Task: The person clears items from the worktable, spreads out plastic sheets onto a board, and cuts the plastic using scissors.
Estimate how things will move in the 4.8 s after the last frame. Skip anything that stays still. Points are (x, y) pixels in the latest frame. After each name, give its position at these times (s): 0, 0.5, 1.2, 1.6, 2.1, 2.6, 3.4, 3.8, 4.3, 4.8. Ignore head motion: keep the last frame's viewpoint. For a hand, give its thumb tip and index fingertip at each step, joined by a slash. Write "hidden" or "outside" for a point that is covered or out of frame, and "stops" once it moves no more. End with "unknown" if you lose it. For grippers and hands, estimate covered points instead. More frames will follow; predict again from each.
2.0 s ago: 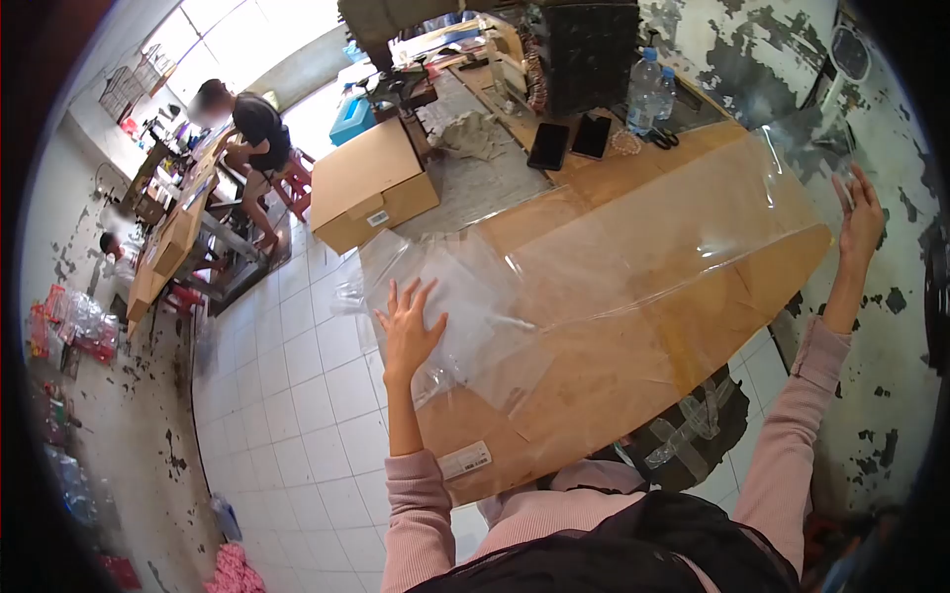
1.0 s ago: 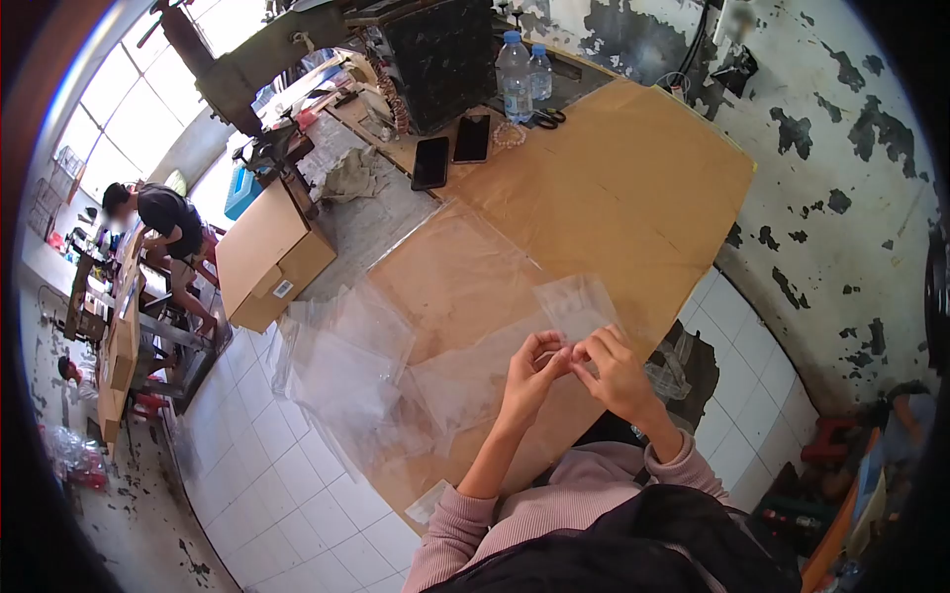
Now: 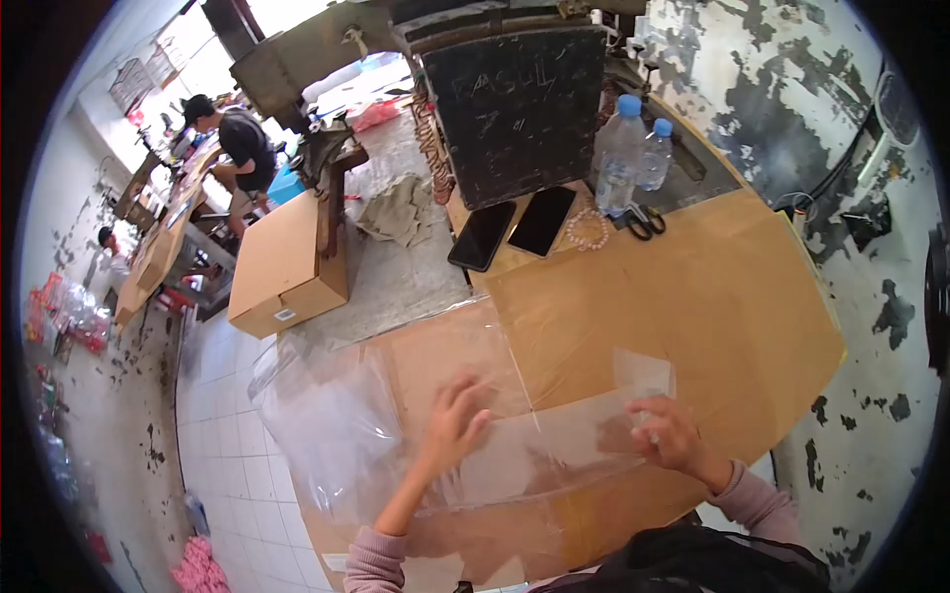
long clear plastic sheet: (534, 448) (556, 497) (645, 494) (569, 511) (544, 491) (581, 471) (541, 477) (541, 478) (549, 476) (526, 487)
left hand: (485, 411)/(481, 379) (647, 462)/(649, 438) (710, 461)/(707, 442) (675, 501)/(685, 470) (632, 494)/(646, 479) (645, 474)/(650, 461) (651, 486)/(658, 459) (652, 481)/(656, 452) (648, 479)/(649, 447) (632, 505)/(627, 485)
right hand: (637, 429)/(647, 422) (678, 503)/(666, 465) (730, 503)/(730, 451) (663, 497)/(670, 456) (689, 434)/(682, 423) (685, 449)/(682, 449) (676, 461)/(676, 438) (632, 444)/(611, 415) (630, 443)/(608, 413) (637, 429)/(619, 399)

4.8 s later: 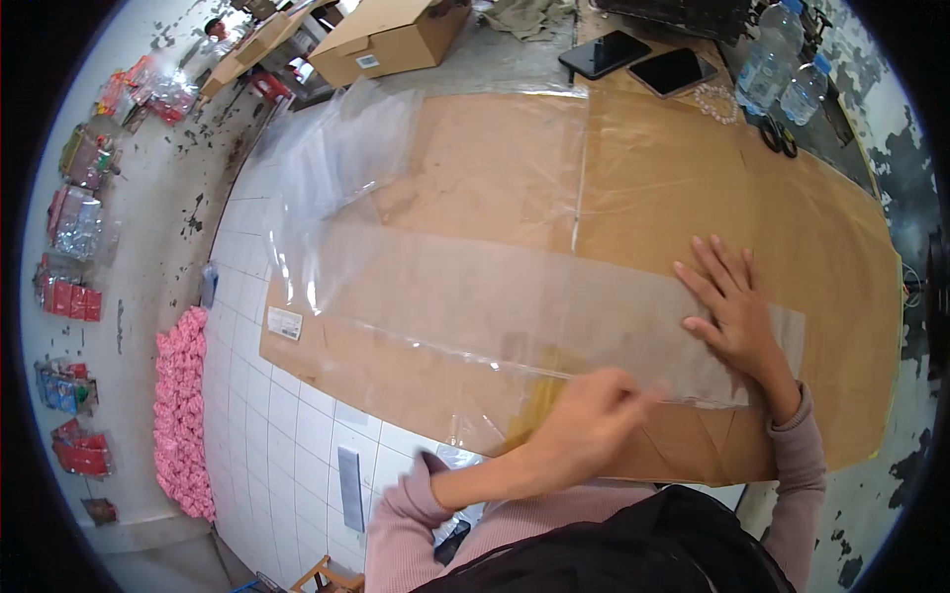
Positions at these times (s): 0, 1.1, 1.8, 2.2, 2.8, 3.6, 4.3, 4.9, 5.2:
long clear plastic sheet: (520, 308) (467, 289) (463, 299) (564, 339) (635, 251) (623, 249) (617, 206) (640, 236) (701, 241)
black-handled scissors: (773, 129) (773, 129) (773, 129) (773, 129) (773, 129) (773, 129) (795, 157) (822, 386) (780, 400)
left hand: (632, 415)/(641, 385) (476, 337)/(470, 314) (491, 358)/(502, 348) (374, 336)/(365, 309) (600, 426)/(582, 335) (774, 280)/(777, 266) (759, 186)/(753, 165) (792, 221)/(833, 209) (799, 241)/(853, 239)
right hand: (686, 324)/(685, 269) (510, 314)/(491, 259) (516, 312)/(502, 244) (730, 340)/(716, 316) (847, 286)/(848, 267) (817, 249)/(800, 252) (799, 173)/(801, 163) (816, 411)/(805, 380) (763, 418)/(762, 394)

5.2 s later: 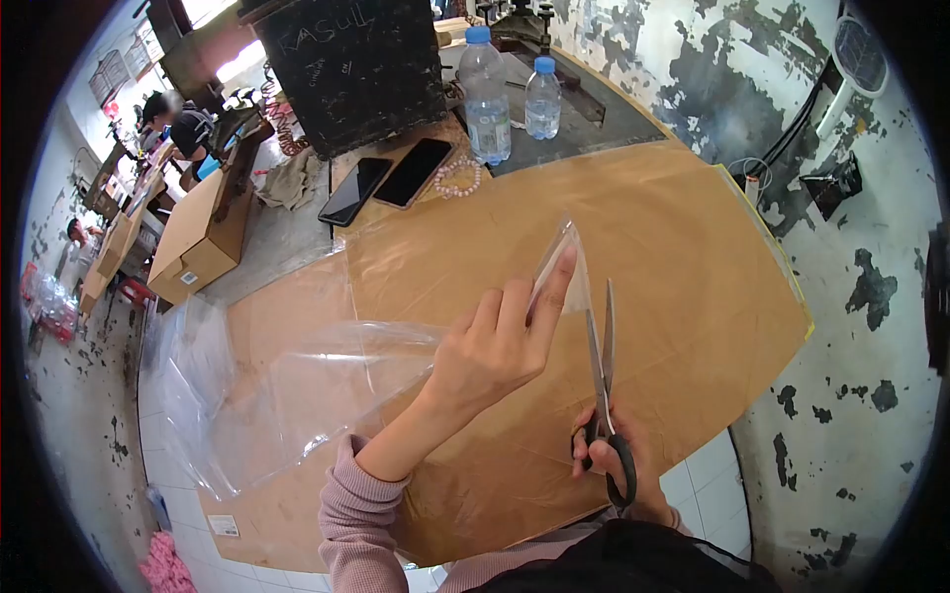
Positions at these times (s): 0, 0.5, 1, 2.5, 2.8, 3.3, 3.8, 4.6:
long clear plastic sheet: (393, 371) (379, 360) (373, 362) (389, 418) (379, 410) (393, 423) (424, 402) (385, 426)
black-handled scissors: (604, 415) (594, 409) (596, 413) (616, 209) (625, 220) stops
left hand: (510, 294)/(563, 252) (499, 282)/(541, 234) (501, 285)/(541, 235) (495, 322)/(486, 335) (535, 316)/(539, 320) (548, 323)/(547, 320) (461, 240)/(476, 256) (545, 288)/(535, 294)
right hand: (583, 446)/(582, 421) (563, 441)/(572, 418) (572, 438)/(580, 420) (623, 221)/(633, 216) (558, 259)/(562, 269) (586, 289)/(587, 301) (651, 339)/(663, 345) (606, 394)/(606, 398)

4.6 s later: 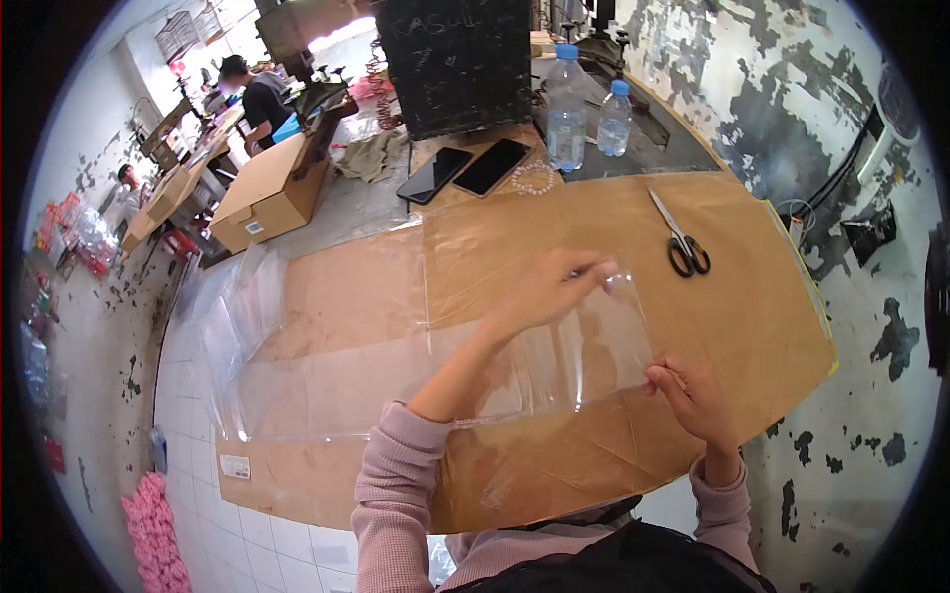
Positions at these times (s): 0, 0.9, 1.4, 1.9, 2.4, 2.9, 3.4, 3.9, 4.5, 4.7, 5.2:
long clear plastic sheet: (445, 378) (456, 378) (449, 371) (442, 376) (419, 384) (397, 351) (423, 402) (475, 396) (479, 400) stops
black-handled scissors: (678, 237) (678, 237) (678, 237) (675, 237) (691, 245) (679, 310) (692, 462) (696, 483) (686, 486) stops
left hand: (612, 270)/(601, 278) (630, 270)/(625, 278) (642, 292)/(629, 277) (634, 398)/(636, 369) (638, 397)/(646, 376) (618, 439)/(626, 424) (582, 448)/(592, 432) (584, 467)/(580, 465) (583, 481)/(581, 476) (582, 486)/(580, 481) (584, 485)/(570, 486)
right hand: (650, 375)/(649, 382) (570, 501)/(572, 500) (640, 486)/(627, 470) (682, 259)/(686, 241) (697, 261)/(693, 238) (700, 330)/(665, 307) (724, 490)/(694, 482) (711, 503)/(704, 498) (698, 510)/(691, 498) stops

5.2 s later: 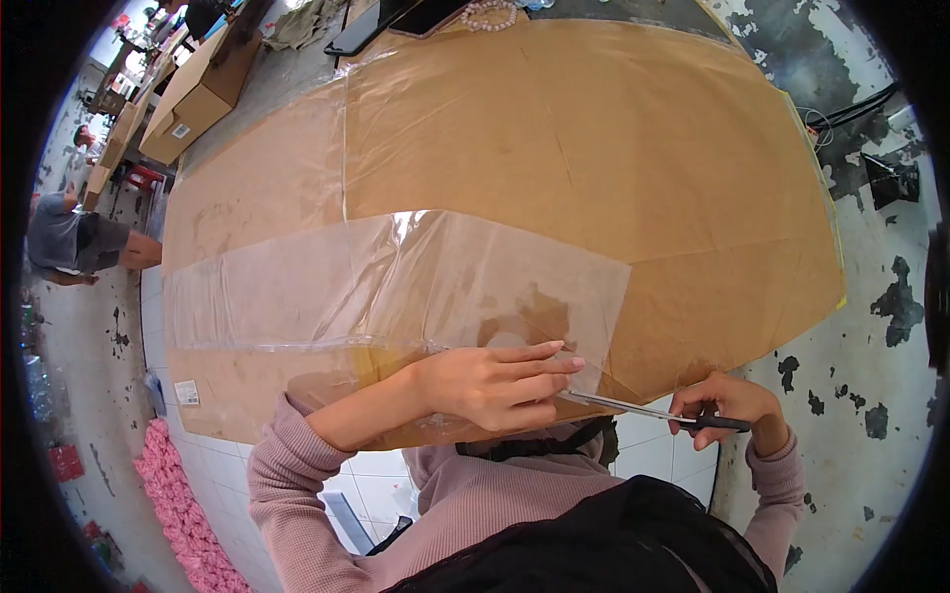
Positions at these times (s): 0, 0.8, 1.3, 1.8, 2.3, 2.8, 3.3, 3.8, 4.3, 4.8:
long clear plastic sheet: (404, 282) (405, 283) (406, 282) (406, 282) (394, 280) (355, 314) (342, 292) (349, 269) (322, 243) (423, 231)
black-handled scissors: (674, 417) (672, 417) (671, 416) (669, 417) (714, 389) (741, 270) stops
left hand: (540, 401)/(521, 402) (542, 402)/(529, 399) (543, 399)/(521, 400) (541, 399)/(520, 401) (540, 386)/(536, 386) (545, 382)/(539, 373) (580, 372)/(601, 352) (422, 432)/(419, 429) (172, 476)/(171, 472) (331, 386)/(282, 355)
right hand: (690, 453)/(678, 430) (682, 452)/(675, 427) (681, 453)/(675, 428) (681, 455)/(675, 430) (717, 429)/(711, 394) (743, 311)/(752, 281) (602, 320)/(584, 322) (737, 171)/(735, 184) (784, 132)/(788, 150) (781, 155)/(786, 170)

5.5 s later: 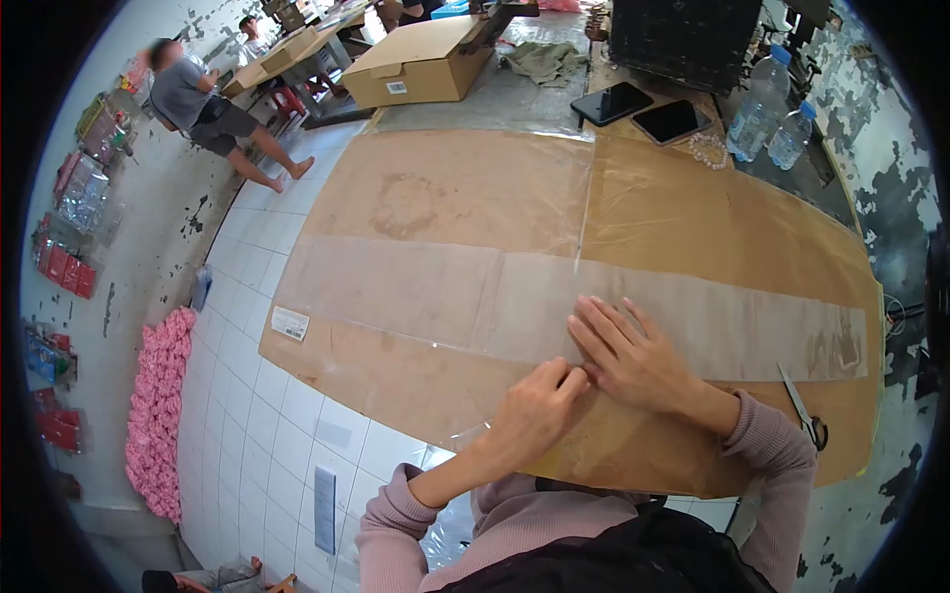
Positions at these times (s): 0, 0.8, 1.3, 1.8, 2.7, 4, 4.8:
long clear plastic sheet: (564, 308) (563, 300) (566, 300) (569, 300) (570, 299) (574, 294) (604, 292)
left hand: (581, 391)/(576, 386) (527, 393)/(514, 394) unknown
right hand: (594, 368)/(579, 323) (627, 333)/(609, 301) unknown

